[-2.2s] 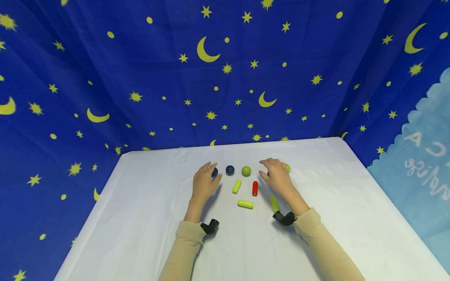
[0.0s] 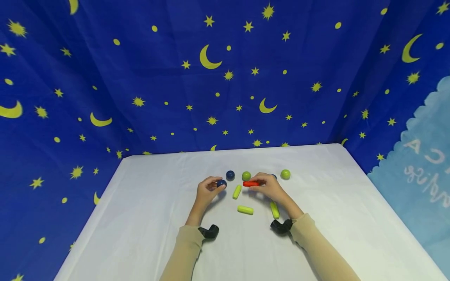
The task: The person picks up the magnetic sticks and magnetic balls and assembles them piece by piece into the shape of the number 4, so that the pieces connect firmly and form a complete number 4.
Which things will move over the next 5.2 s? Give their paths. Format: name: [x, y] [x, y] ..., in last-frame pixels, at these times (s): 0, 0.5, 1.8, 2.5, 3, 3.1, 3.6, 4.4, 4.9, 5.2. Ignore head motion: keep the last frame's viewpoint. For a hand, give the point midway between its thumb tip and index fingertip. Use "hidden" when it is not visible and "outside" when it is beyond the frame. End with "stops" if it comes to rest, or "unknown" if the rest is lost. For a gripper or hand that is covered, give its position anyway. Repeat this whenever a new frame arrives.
dark blue magnetic ball: [221, 184] [226, 186] [232, 186] [230, 185] stops
red magnetic stick: [250, 183] [249, 183] [245, 186] [243, 185] stops
left hand: [221, 183] [227, 185] [232, 187] [231, 185] stops
right hand: [247, 186] [245, 184] [243, 187] [242, 186] [247, 182] [248, 181] [261, 173] [263, 177] stops

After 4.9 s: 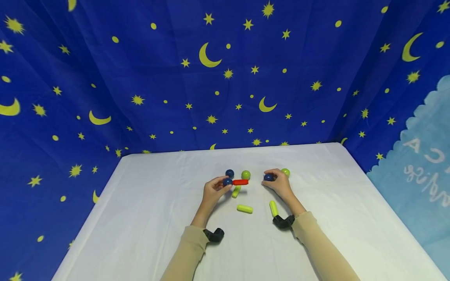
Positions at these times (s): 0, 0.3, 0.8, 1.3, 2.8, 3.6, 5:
dark blue magnetic ball: [228, 182] [227, 182] [227, 183] [227, 182] [228, 183] [224, 175] [226, 173]
red magnetic stick: [240, 182] [241, 182] [241, 182] [241, 182] [241, 182] [236, 180] [229, 183]
dark blue magnetic ball: [269, 178] [268, 178] [266, 176] [264, 175] [253, 180] [247, 184] [231, 195]
right hand: [262, 177] [263, 176] [261, 175] [258, 174] [248, 181] [243, 186] [227, 197]

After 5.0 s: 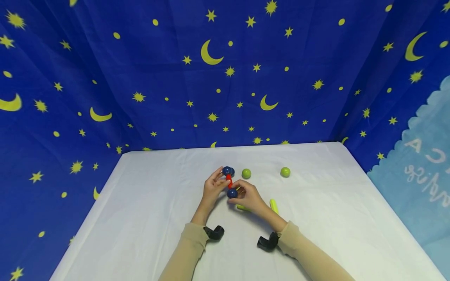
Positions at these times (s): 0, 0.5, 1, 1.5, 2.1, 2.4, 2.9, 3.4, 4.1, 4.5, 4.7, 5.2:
lime green magnetic stick: [237, 189] [237, 189] [237, 189] [237, 189] [238, 189] [239, 191] [240, 191] [241, 190] [243, 194] [243, 196] stops
right hand: [228, 195] [227, 196] [237, 200] [236, 189] [235, 190] [236, 192] [238, 193] [240, 191] [241, 195] [242, 197] stops

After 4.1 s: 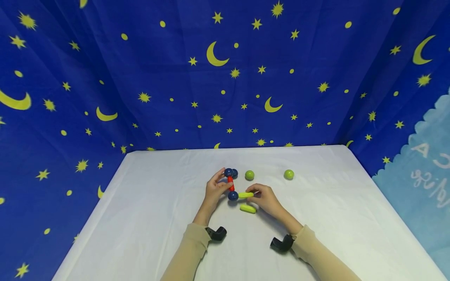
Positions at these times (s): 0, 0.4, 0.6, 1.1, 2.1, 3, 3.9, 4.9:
lime green magnetic ball: [250, 175] [250, 175] [250, 175] [250, 175] [250, 175] [249, 176] [252, 177] [257, 194]
right hand: [245, 196] [246, 199] [246, 200] [245, 201] [247, 194] [246, 176] [249, 176] [252, 195]

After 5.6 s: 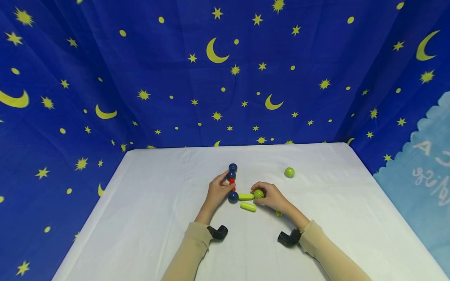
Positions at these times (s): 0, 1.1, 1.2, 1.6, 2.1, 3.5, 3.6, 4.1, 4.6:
lime green magnetic stick: [278, 213] [278, 213] [278, 213] [278, 213] [278, 213] [275, 207] [275, 207] [275, 204] [275, 198]
right hand: [250, 196] [248, 195] [248, 196] [248, 196] [252, 191] [269, 209] [269, 208] [269, 205] [270, 199]

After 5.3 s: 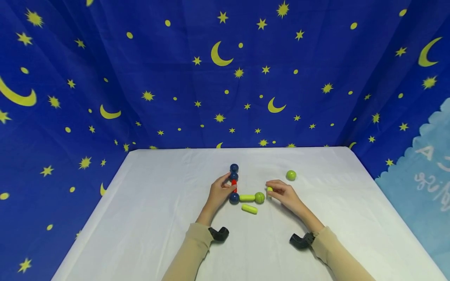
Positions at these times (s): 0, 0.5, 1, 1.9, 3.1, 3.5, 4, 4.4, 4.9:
lime green magnetic stick: [270, 190] [262, 185] [259, 185] stops
right hand: [266, 189] [258, 183] [256, 184] [257, 183] [280, 170] [284, 172] [286, 172] [286, 171] [282, 172]

